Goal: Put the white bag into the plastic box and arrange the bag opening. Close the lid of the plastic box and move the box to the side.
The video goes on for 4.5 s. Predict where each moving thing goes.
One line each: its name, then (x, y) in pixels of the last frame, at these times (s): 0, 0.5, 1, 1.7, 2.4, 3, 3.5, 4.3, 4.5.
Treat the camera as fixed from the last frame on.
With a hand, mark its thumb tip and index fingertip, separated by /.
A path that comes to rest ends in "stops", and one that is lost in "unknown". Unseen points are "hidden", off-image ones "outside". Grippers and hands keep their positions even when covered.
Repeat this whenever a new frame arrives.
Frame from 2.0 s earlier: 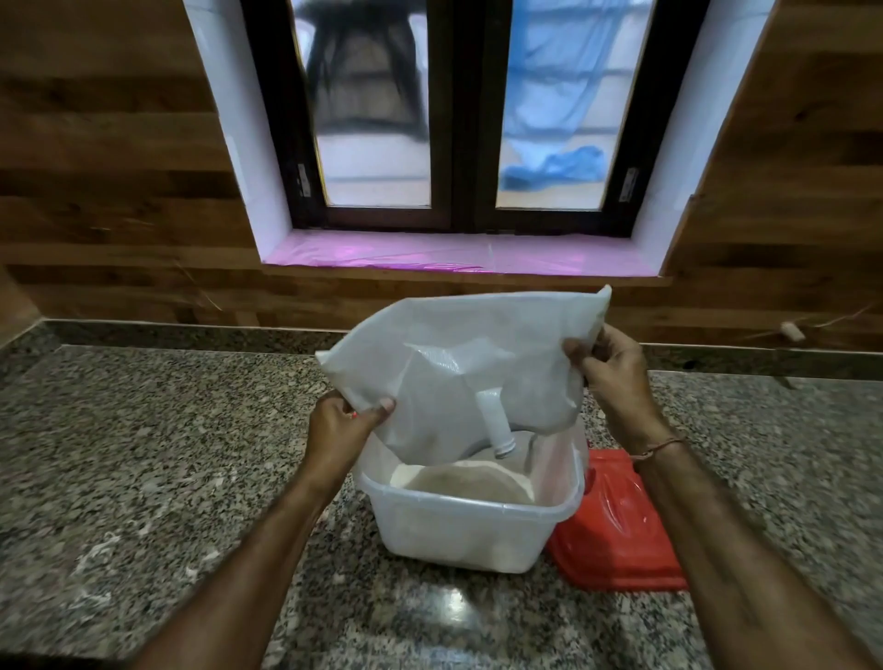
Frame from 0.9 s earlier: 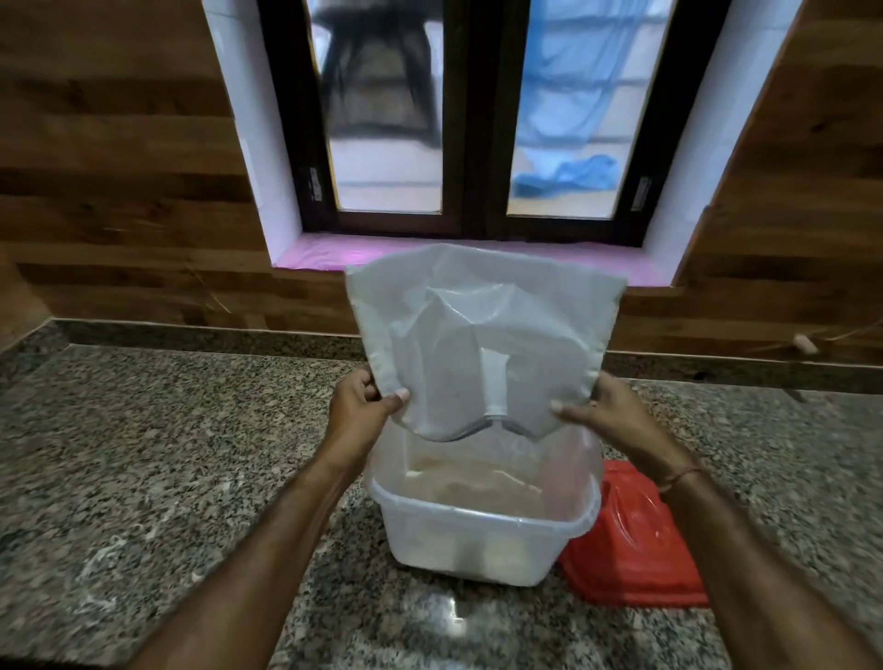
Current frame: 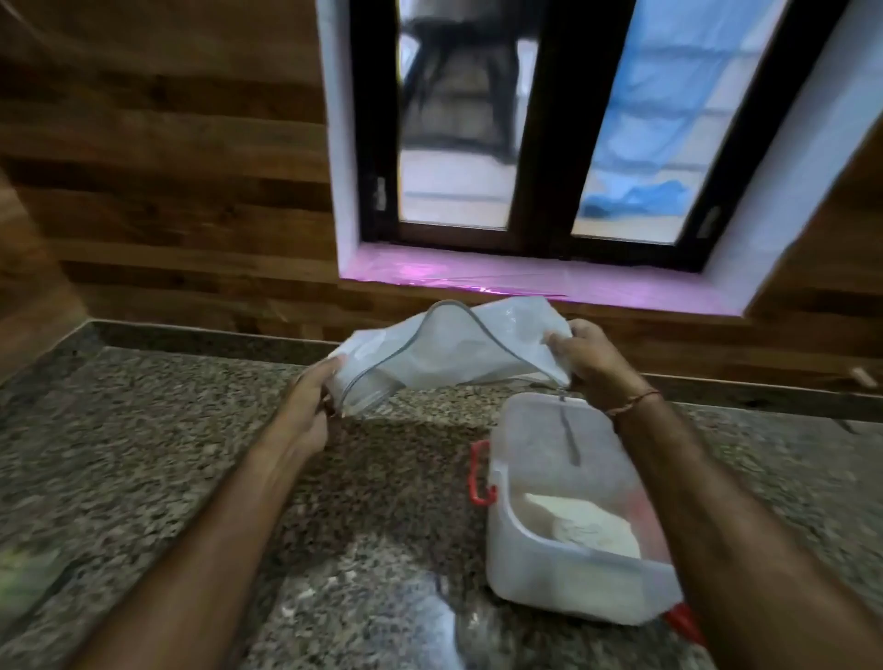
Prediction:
white plastic zip bag: (450, 348) (316, 475) (321, 496) (308, 507) stops
red plastic lid: (676, 587) (676, 587) (676, 587) (676, 587) (676, 587) (726, 560) (809, 451) (595, 468) (594, 467)
left hand: (346, 362)/(357, 359) (194, 543)/(178, 519) (212, 574)/(215, 546) (353, 435)/(323, 403) (799, 510)/(730, 435) (785, 501)/(714, 428) (812, 407)/(708, 370) (548, 429)/(491, 419) (537, 430)/(479, 416)
right hand: (546, 339)/(542, 348) (411, 490)/(414, 483) (411, 530)/(426, 508) (427, 428)/(437, 394) (790, 537)/(807, 526) (821, 552)/(821, 544) outside (706, 469)/(703, 451) (702, 465)/(714, 437)

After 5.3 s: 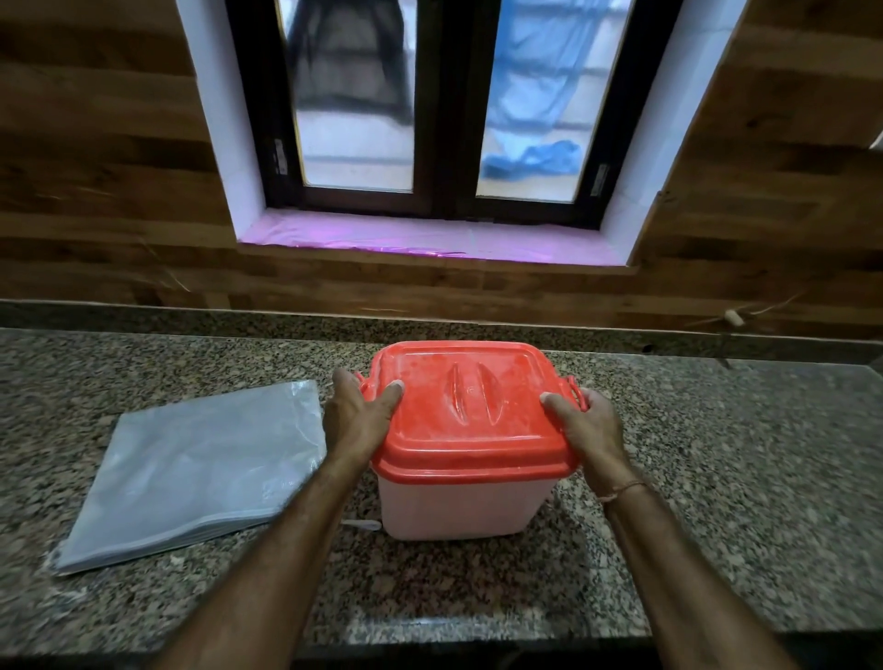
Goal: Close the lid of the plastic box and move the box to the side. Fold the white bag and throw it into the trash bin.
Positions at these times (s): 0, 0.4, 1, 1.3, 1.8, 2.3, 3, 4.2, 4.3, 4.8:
white plastic zip bag: (203, 470) (203, 470) (203, 470) (203, 470) (203, 470) (203, 470) (227, 484) (235, 492) stops
translucent plastic box: (462, 495) (462, 495) (467, 466) (461, 389) (451, 373) (455, 360) stops
red plastic lid: (472, 405) (467, 407) (468, 383) (462, 316) (454, 300) stops
left hand: (396, 378)/(361, 382) (395, 382)/(363, 368) (400, 362)/(371, 351) (412, 300)/(399, 304) (407, 282)/(386, 285) (313, 374)/(282, 374) (180, 505)/(154, 445) (229, 437)/(224, 410) (222, 425)/(217, 412) (173, 451)/(161, 464)
right hand: (543, 392)/(561, 396) (555, 389)/(558, 381) (535, 363)/(540, 371) (518, 303)/(522, 317) (506, 290)/(510, 298) (466, 386)/(462, 395) (311, 492)/(323, 483) (316, 427)/(327, 430) (332, 448)/(339, 457) (284, 491)/(285, 492)

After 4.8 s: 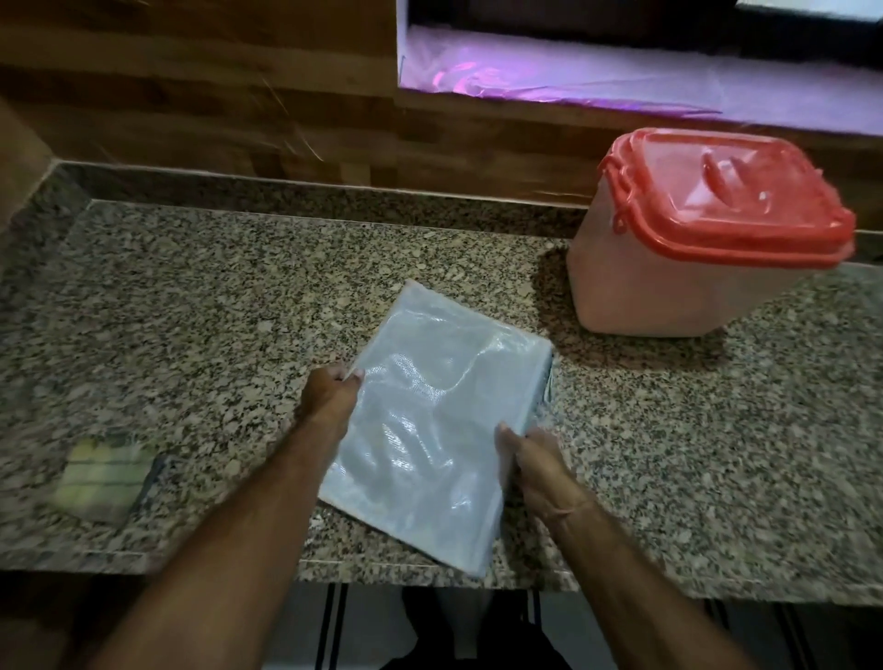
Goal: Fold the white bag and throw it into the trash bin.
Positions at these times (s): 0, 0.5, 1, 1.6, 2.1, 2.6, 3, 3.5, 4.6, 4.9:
white plastic zip bag: (435, 421) (442, 367) (435, 428) (449, 437) (464, 405) (471, 394) (439, 429) outside outside outside
left hand: (358, 372)/(352, 389) (345, 354)/(336, 363) (355, 432)/(335, 477) (421, 445)/(368, 405) (435, 386)/(423, 391) (450, 398)/(448, 409) (423, 481)/(434, 505) outside outside outside
right hand: (498, 429)/(493, 427) (531, 347)/(529, 355) (522, 450)/(543, 465) (498, 450)/(506, 439) (522, 402)/(508, 395) (549, 383)/(537, 390) (530, 433)/(534, 444) outside outside outside

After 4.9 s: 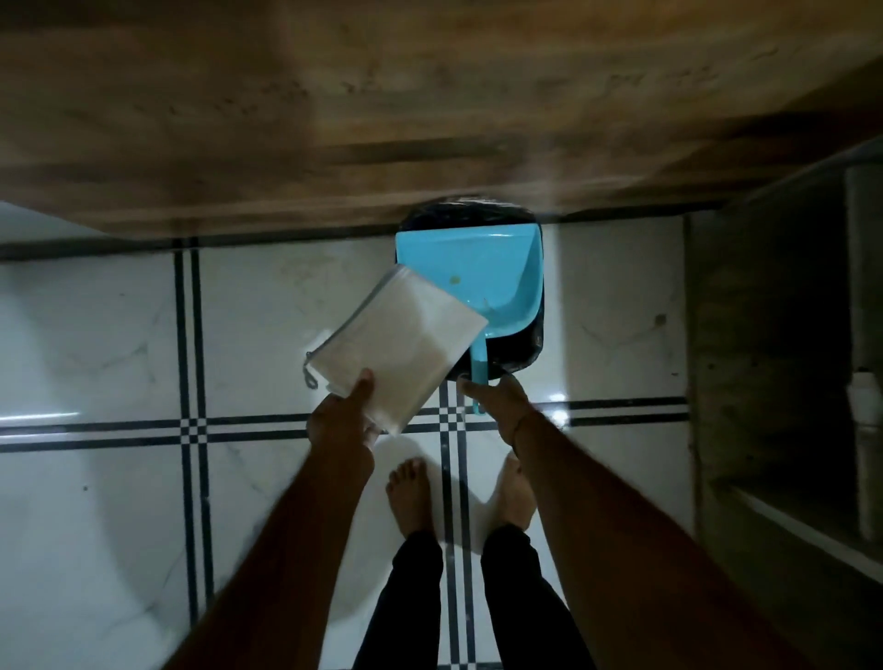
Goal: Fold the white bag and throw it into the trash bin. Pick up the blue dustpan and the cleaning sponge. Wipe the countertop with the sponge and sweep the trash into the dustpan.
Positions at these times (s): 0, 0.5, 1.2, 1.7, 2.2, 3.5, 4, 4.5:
white plastic zip bag: (399, 347) (439, 301) (492, 306) (492, 306) hidden hidden hidden hidden
blue dustpan: (476, 280) (623, 313) (791, 443) outside outside hidden outside outside
left hand: (375, 373)/(367, 378) (423, 327)/(416, 340) (568, 335)/(516, 309) unknown
right hand: (455, 384)/(485, 383) (584, 416)/(591, 418) (746, 567)/(736, 585) outside outside unknown

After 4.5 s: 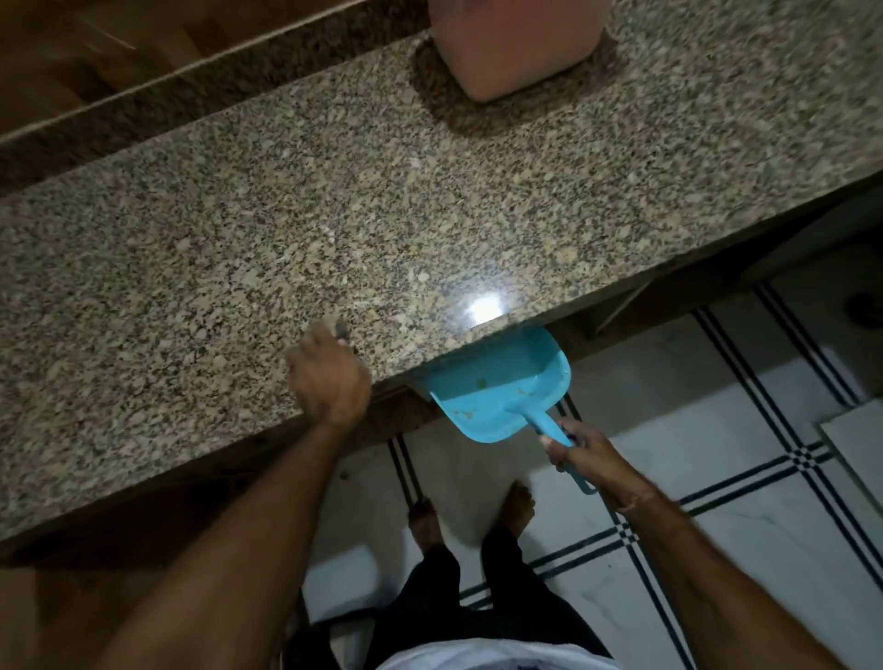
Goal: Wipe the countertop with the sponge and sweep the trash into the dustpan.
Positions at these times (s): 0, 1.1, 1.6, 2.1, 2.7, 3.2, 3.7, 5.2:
blue dustpan: (499, 385) (493, 388) (481, 389) (503, 380) (538, 379) (575, 363) (628, 341) (717, 303)
yellow-green sponge: (326, 338) (334, 260) (380, 258) (417, 231) (453, 200) (476, 153) (528, 125) (633, 57)
left hand: (346, 352)/(322, 338) (334, 272)/(327, 263) (379, 271)/(375, 245) (416, 256)/(412, 229) (456, 218)/(454, 196) (478, 169)/(467, 151) (535, 145)/(529, 134) (645, 79)/(642, 73)
right hand: (542, 441)/(541, 440) (521, 446)/(521, 444) (496, 446)/(494, 441) (514, 444)/(511, 442) (549, 448)/(549, 442) (603, 425)/(597, 415) (671, 402)/(663, 391) (750, 356)/(739, 358)

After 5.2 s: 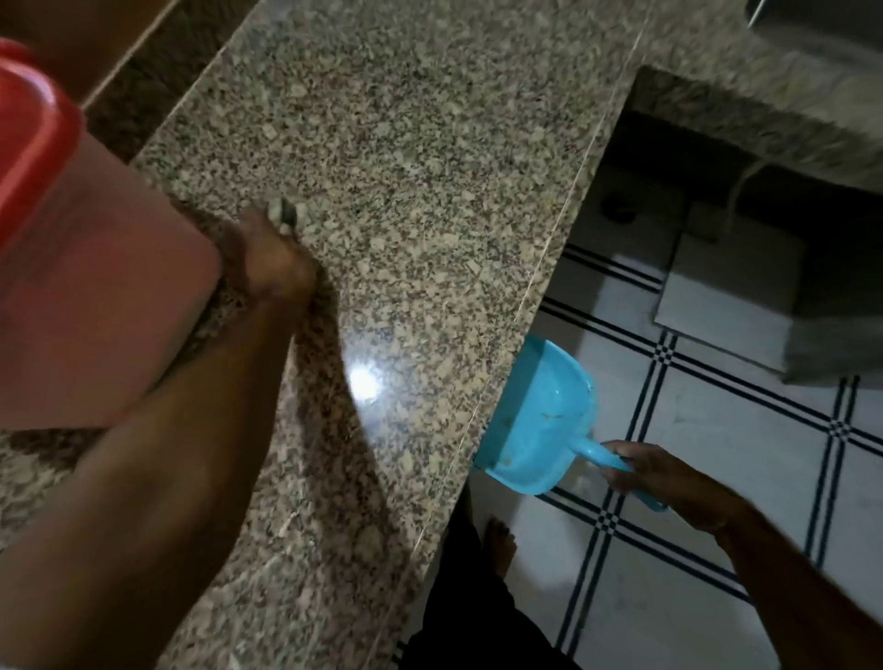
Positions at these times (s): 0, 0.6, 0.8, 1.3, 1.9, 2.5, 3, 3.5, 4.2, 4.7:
blue dustpan: (538, 417) (550, 408) (547, 423) (523, 516) (515, 554) (477, 647) (471, 648) (463, 632) (486, 601) (491, 587)
yellow-green sponge: (279, 217) (493, 223) (520, 286) (405, 525) (394, 448) (164, 601) outside outside outside (310, 576)
left hand: (310, 224)/(302, 218) (489, 225)/(487, 207) (507, 296)/(518, 273) (388, 543)/(403, 515) (369, 468)/(385, 434) (162, 618)/(156, 589) outside outside outside (324, 590)/(301, 595)
right hand: (602, 472)/(593, 467) (617, 481)/(604, 463) (617, 489)/(604, 477) (615, 586)/(599, 557) (605, 633)/(589, 608) outside outside outside (590, 616)/(572, 613) (588, 610)/(564, 592)

